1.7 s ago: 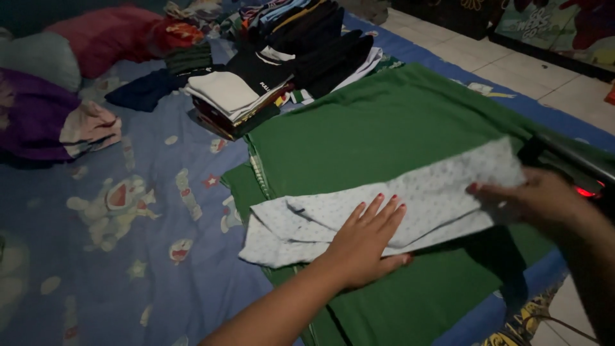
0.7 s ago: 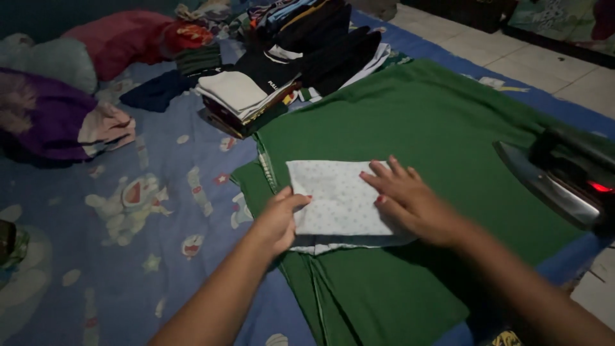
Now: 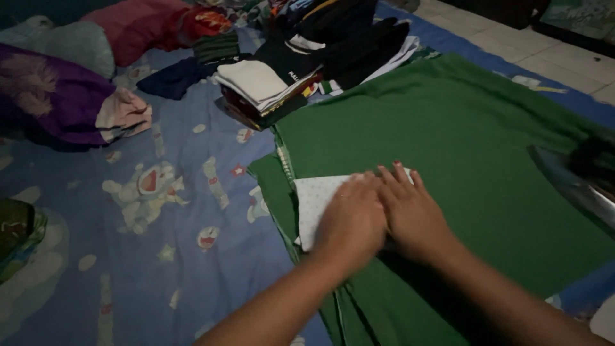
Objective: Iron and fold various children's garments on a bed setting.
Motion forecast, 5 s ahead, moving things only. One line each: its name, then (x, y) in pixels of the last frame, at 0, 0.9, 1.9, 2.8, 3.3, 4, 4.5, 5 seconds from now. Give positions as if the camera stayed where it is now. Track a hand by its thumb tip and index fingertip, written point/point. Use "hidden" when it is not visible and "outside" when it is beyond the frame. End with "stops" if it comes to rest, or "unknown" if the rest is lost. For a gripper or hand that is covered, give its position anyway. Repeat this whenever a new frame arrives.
white dotted child's garment: (351, 210) (366, 212) (198, 204) (201, 203) (220, 176) stops
green batik child's shirt: (425, 55) (425, 55) (425, 55) (425, 55) (425, 55) (425, 55) (433, 31) outside
left hand: (372, 205)/(370, 181) (288, 180)/(290, 168) (194, 186)/(174, 175) (245, 173)/(232, 162) (359, 136)/(349, 115) (372, 129)/(355, 109) (373, 127)/(358, 111) (371, 137)/(360, 124)
right hand: (376, 205)/(374, 176) (417, 196)/(436, 199) (230, 251)/(212, 224) (270, 248)/(254, 231) (411, 153)/(414, 131) (441, 45)/(446, 41) (449, 30)/(448, 30) outside

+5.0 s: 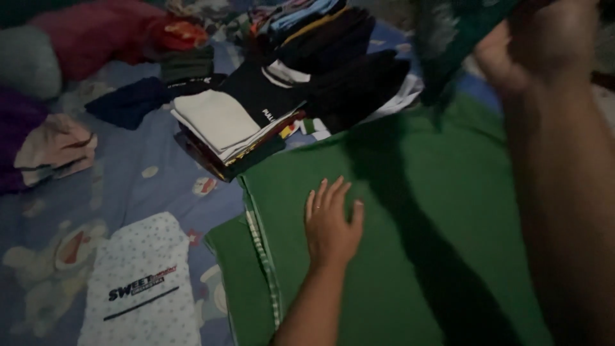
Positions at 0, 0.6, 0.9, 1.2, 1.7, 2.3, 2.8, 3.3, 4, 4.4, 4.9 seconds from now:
green batik child's shirt: (456, 34) (489, 289) (512, 316) outside (506, 302) hidden outside (418, 257) (391, 293) (398, 302) (398, 302)
left hand: (359, 202)/(345, 183) (360, 220)/(404, 218) (433, 266)/(419, 210) (448, 277)/(442, 236) (416, 134)/(420, 119) (496, 42)/(476, 42) outside (313, 224)/(317, 205) (316, 287)/(300, 262) outside/(372, 335) outside
right hand: outside (475, 280)/(475, 226) (473, 285)/(444, 260) (495, 264)/(490, 231) outside outside outside (557, 336)/(525, 318) outside/(507, 339) outside outside/(525, 307)

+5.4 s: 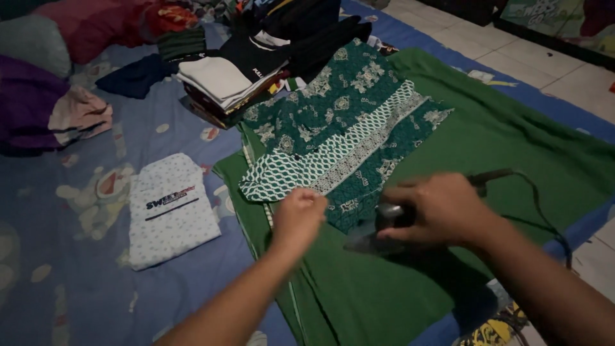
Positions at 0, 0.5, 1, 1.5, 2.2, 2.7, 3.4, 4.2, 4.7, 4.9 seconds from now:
green batik child's shirt: (341, 139) (341, 139) (341, 139) (341, 139) (341, 139) (341, 139) (341, 139) (342, 138) (367, 193) (367, 193)
black electric clothes iron: (399, 229) (409, 216) (416, 209) (392, 235) (363, 250) (407, 202) (478, 186) (528, 169) stops
left hand: (330, 206)/(327, 205) (316, 221)/(321, 207) (311, 212)/(315, 204) (304, 209)/(308, 201) (297, 201)/(308, 194) (297, 204)/(308, 196) (323, 224)/(326, 202) (312, 192)/(324, 178) (270, 257)/(279, 251) (272, 234)/(278, 231)
right hand: (389, 237)/(387, 202) (396, 224)/(402, 193) (406, 222)/(409, 193) (380, 247)/(381, 217) (352, 257)/(355, 220) (395, 201)/(408, 174) (456, 181)/(495, 158) (440, 137)/(437, 123) unknown

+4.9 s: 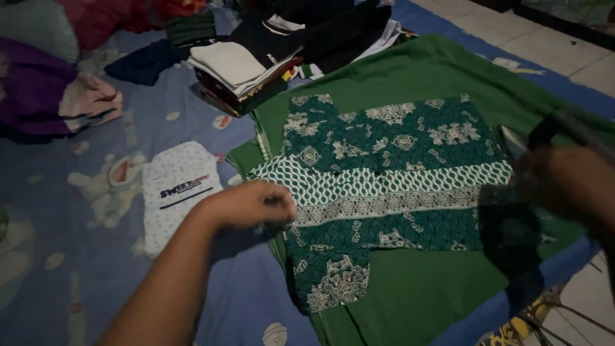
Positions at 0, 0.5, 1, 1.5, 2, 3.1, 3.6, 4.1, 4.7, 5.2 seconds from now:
green batik child's shirt: (384, 185) (377, 180) (373, 178) (376, 177) (373, 176) (376, 181) stops
black electric clothes iron: (557, 154) (542, 162) (389, 219) (380, 187) (362, 185) (440, 199) (413, 196) (436, 196) (482, 203) (475, 214)
left hand: (285, 223)/(291, 221) (277, 183)/(248, 170) (268, 170)/(256, 166) (268, 175)/(252, 173) (264, 174)/(260, 170) (263, 176)/(241, 168) (353, 210)/(353, 182) (353, 209)/(353, 175) (360, 216)/(353, 177) (360, 214)/(354, 176)
right hand: (532, 192)/(527, 178) (540, 133)/(561, 116) (400, 219)/(385, 176) (375, 183)/(376, 152) (358, 185)/(351, 151) (430, 197)/(443, 177) (398, 193)/(417, 168) (418, 187)/(443, 168) (462, 194)/(492, 178) (466, 213)/(484, 190)

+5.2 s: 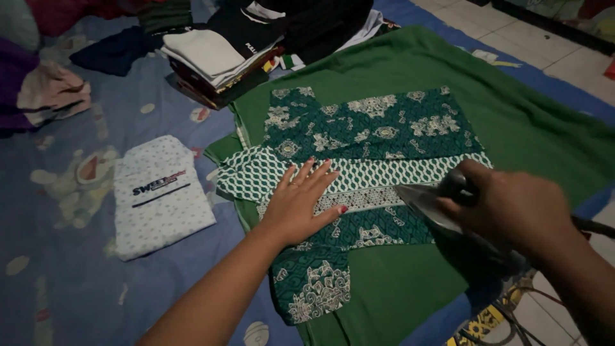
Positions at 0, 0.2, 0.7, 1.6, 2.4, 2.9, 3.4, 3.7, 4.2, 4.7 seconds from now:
green batik child's shirt: (359, 174) (359, 174) (359, 174) (359, 174) (364, 174) (376, 193) (377, 208) (361, 210) stops
black electric clothes iron: (454, 207) (493, 188) (432, 202) (538, 156) (548, 148) (548, 148) (509, 134) (484, 126) (321, 162) (305, 163)
left hand: (341, 209)/(335, 170) (340, 210)/(335, 171) (309, 175)/(312, 156) (300, 182)/(301, 164) (275, 183)/(261, 169) (275, 221)/(277, 201) (284, 153)/(273, 153) (285, 157)/(270, 160) (262, 152)/(251, 152) (265, 192)/(246, 171)
right hand: (445, 206)/(463, 182) (470, 193)/(494, 176) (423, 207)/(428, 182) (517, 131)/(534, 122) (488, 176)/(490, 162) (534, 180)/(530, 166) unknown

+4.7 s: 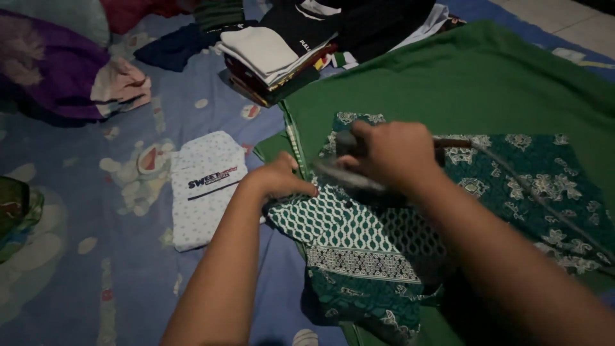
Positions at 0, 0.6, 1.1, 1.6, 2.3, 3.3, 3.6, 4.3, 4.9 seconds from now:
black electric clothes iron: (365, 168) (439, 175) (504, 176) (523, 167) (399, 182) (603, 156) (470, 163) (380, 134) (375, 133)
left hand: (314, 193)/(295, 169) (310, 193)/(305, 178) (325, 167)/(307, 175) (315, 166)/(307, 165) (316, 165)/(311, 167) (319, 164)/(309, 168) (337, 141)/(317, 156) (311, 136)/(301, 131) (319, 158)/(318, 156)
right hand: (341, 166)/(361, 141) (430, 178)/(438, 144) (512, 181)/(532, 142) (513, 174)/(537, 129) (375, 186)/(399, 157) (593, 136)/outside (461, 164)/(475, 123) (360, 134)/(381, 105) (358, 129)/(376, 107)

